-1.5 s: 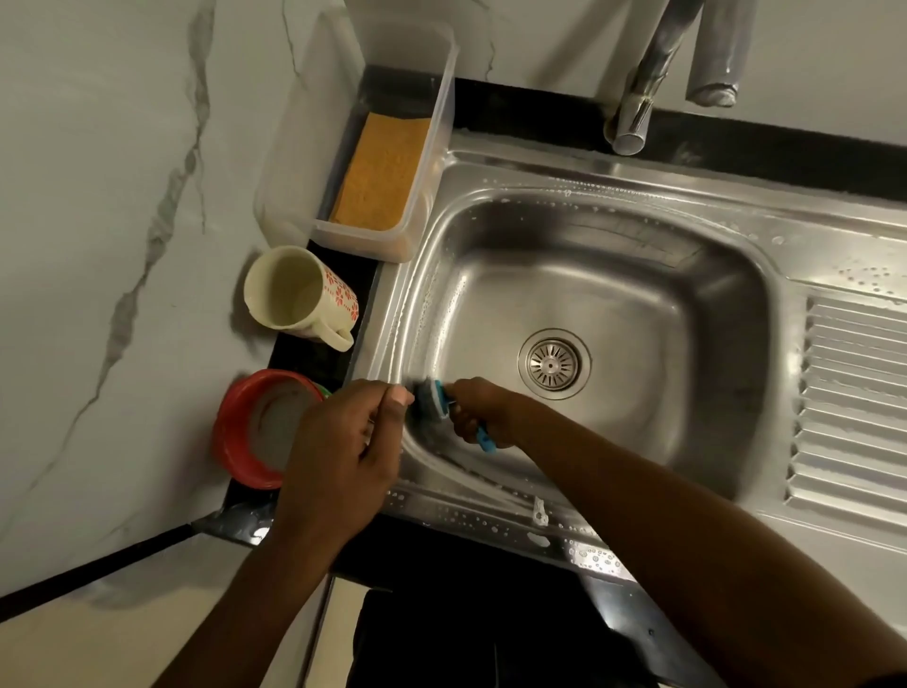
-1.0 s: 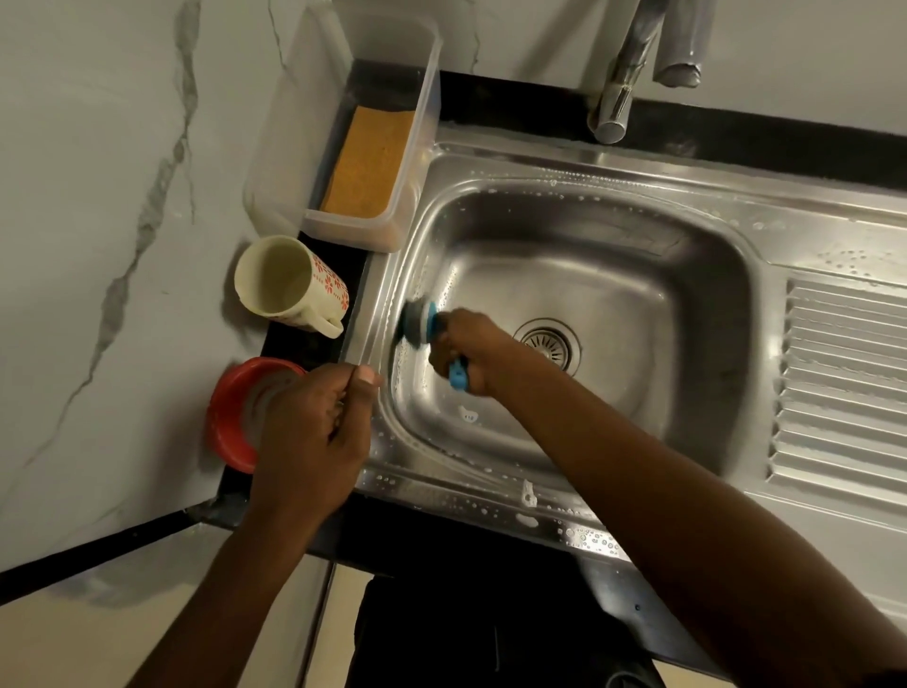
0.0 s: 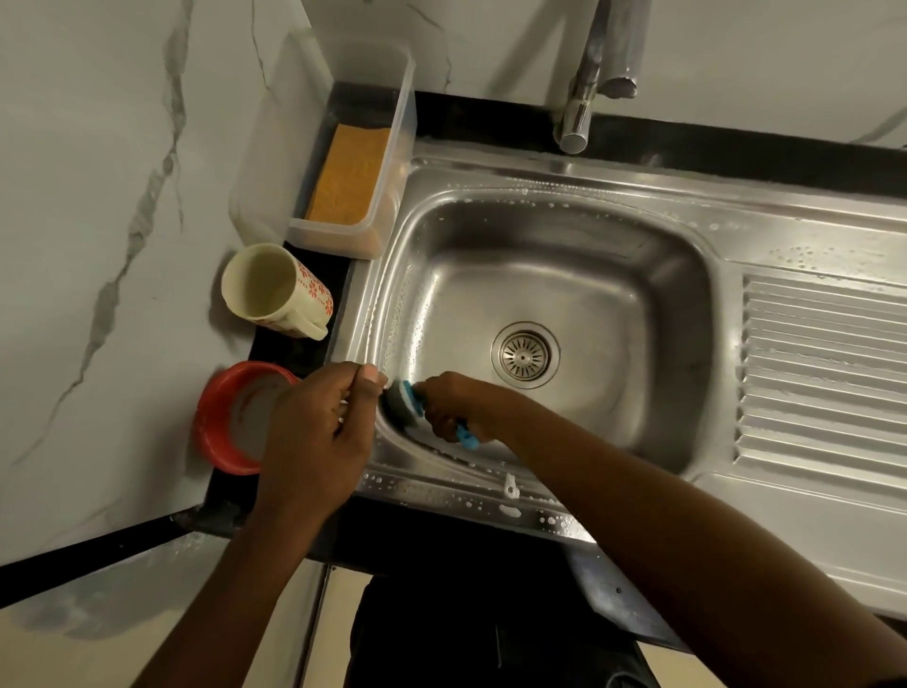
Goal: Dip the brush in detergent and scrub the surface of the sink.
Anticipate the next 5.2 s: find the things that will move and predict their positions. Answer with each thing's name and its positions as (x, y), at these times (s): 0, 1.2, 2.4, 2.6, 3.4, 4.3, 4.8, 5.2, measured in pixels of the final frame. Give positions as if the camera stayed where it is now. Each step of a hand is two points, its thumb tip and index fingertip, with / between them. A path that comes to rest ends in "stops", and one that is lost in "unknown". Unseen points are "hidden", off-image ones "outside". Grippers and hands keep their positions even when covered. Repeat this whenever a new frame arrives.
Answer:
blue dish brush: (408, 400) (460, 431) (497, 444) (530, 449) (493, 441) (516, 445) (601, 452) (609, 457)
left hand: (367, 366)/(385, 381) (378, 365)/(391, 388) (417, 386)/(422, 402) (424, 383)/(428, 403) (455, 379)/(454, 403) (476, 382)/(471, 408) (471, 383)/(471, 408) (484, 377)/(481, 400)
right hand: (426, 409)/(417, 416) (465, 418)/(478, 431) (499, 429)/(504, 435) (529, 438)/(538, 442) (493, 427)/(503, 431) (511, 433)/(529, 442) (595, 441)/(618, 434) (602, 445)/(619, 444)

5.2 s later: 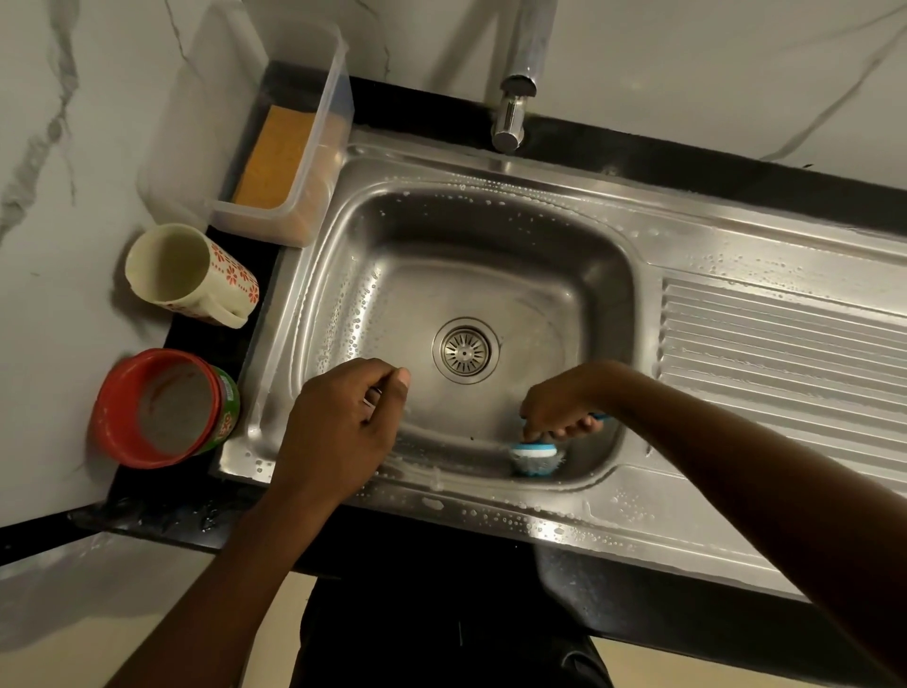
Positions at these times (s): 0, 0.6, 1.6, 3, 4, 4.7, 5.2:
blue dish brush: (536, 450) (523, 448) (547, 441) (568, 448) (133, 410) (199, 376) (482, 287)
left hand: (401, 368)/(400, 391) (408, 367)/(408, 388) (423, 373)/(422, 395) (405, 412)/(406, 436) (121, 503)/(126, 532) (183, 470)/(189, 497) (385, 373)/(382, 401)
right hand: (530, 438)/(545, 436) (518, 435)/(538, 436) (544, 435)/(547, 422) (561, 435)/(583, 431) (129, 415)/(127, 369) (195, 368)/(216, 355) (495, 296)/(479, 304)

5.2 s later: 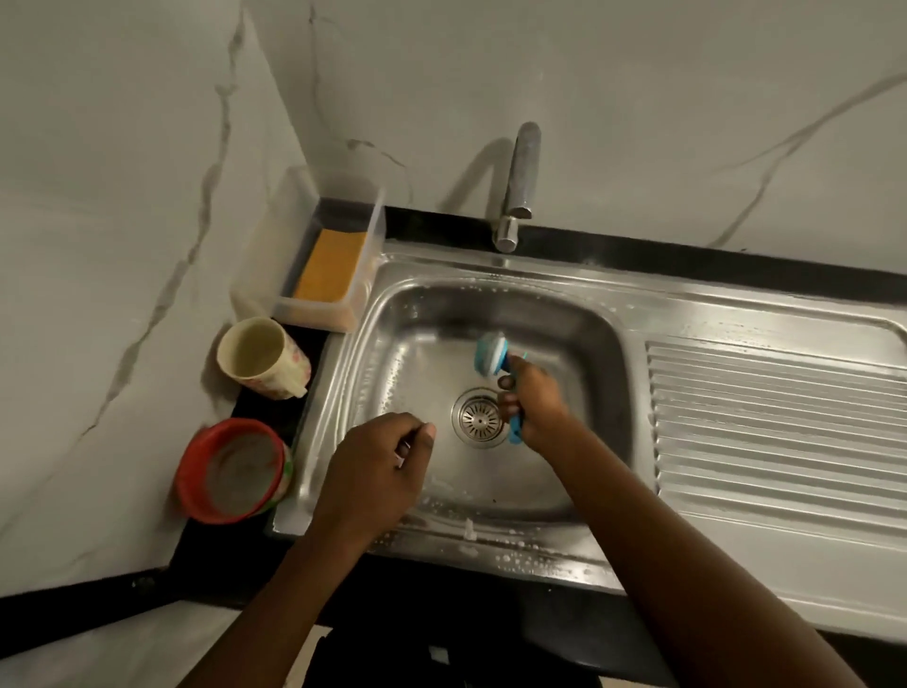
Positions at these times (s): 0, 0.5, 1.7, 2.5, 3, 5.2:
blue dish brush: (496, 356) (448, 297) (511, 329) (432, 328) (497, 341) hidden
left hand: (430, 423)/(427, 447) (414, 405)/(415, 423) (403, 403)/(406, 418) (400, 393)/(401, 411) (405, 389)/(405, 408) (408, 403)/(407, 420)
right hand: (507, 363)/(494, 370) (462, 299)/(462, 296) (517, 325)/(523, 323) (436, 319)/(443, 320) (505, 336)/(510, 336) unknown

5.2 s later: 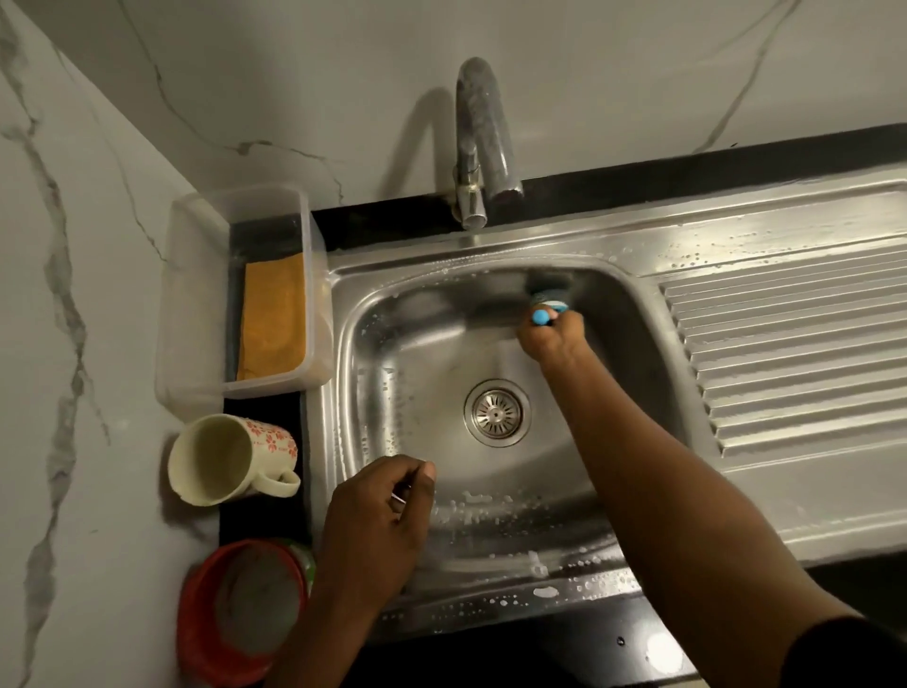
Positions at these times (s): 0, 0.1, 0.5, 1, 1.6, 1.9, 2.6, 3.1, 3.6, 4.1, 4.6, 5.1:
blue dish brush: hidden (567, 315) (482, 301) (496, 315) (536, 323) (426, 337) (397, 444) (608, 295) (595, 305) (581, 315) (579, 348) (577, 383)
left hand: (428, 461)/(433, 481) (444, 460)/(451, 479) (467, 443)/(471, 460) (464, 442)/(469, 459) (453, 454)/(460, 471) (423, 463)/(432, 478) (431, 470)/(441, 476) (493, 487)/(503, 500) (518, 468)/(526, 486) (513, 461)/(523, 477) (516, 479)/(525, 496) (501, 504)/(513, 519)

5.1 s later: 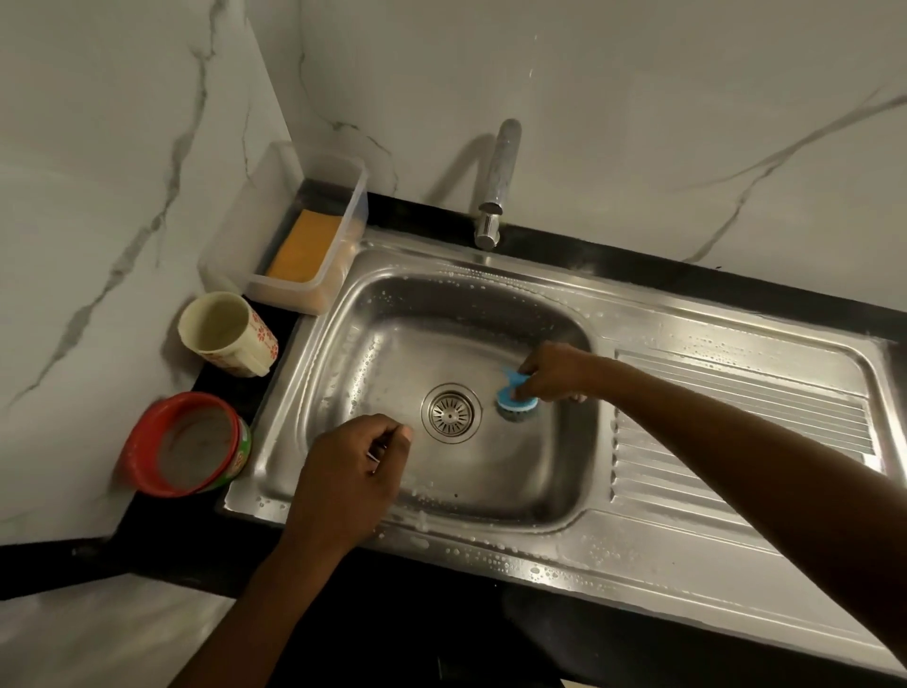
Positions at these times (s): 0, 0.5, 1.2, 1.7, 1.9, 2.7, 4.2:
blue dish brush: (516, 396) (325, 365) (169, 438) (174, 433) (281, 415) (552, 461) hidden
left hand: (405, 427)/(409, 443) (279, 440)/(281, 467) (82, 541)/(77, 581) (139, 525)/(132, 562) (221, 497)/(224, 525) (443, 441)/(440, 465) (432, 432)/(434, 449)
right hand: (513, 391)/(526, 389) (322, 354)/(338, 355) (157, 442)/(173, 405) (166, 429)/(197, 425) (282, 399)/(296, 411) (548, 459)/(545, 427) (546, 379)/(544, 375)

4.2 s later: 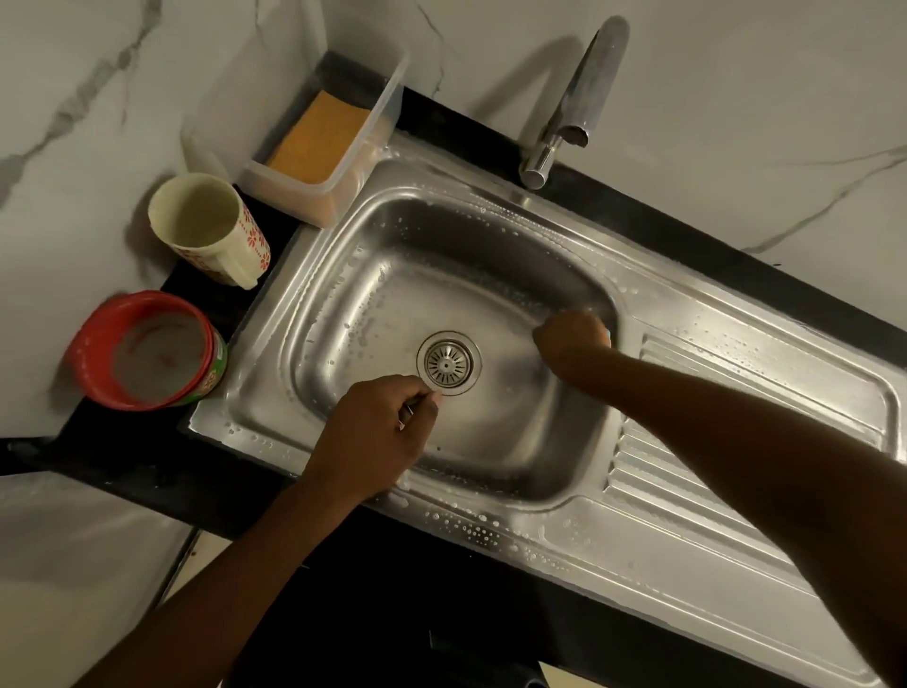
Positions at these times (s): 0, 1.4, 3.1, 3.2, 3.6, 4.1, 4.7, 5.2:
blue dish brush: hidden hidden hidden (529, 399) (497, 333) (486, 303) (437, 286) (485, 296)
left hand: (438, 394)/(435, 412) (457, 406)/(453, 425) (441, 384)/(426, 406) (439, 379)/(429, 399) (432, 365)/(422, 384) (419, 355)/(412, 376) (407, 344)/(398, 365) (409, 346)/(402, 366)
right hand: (563, 352)/(561, 348) (574, 343)/(580, 340) unknown

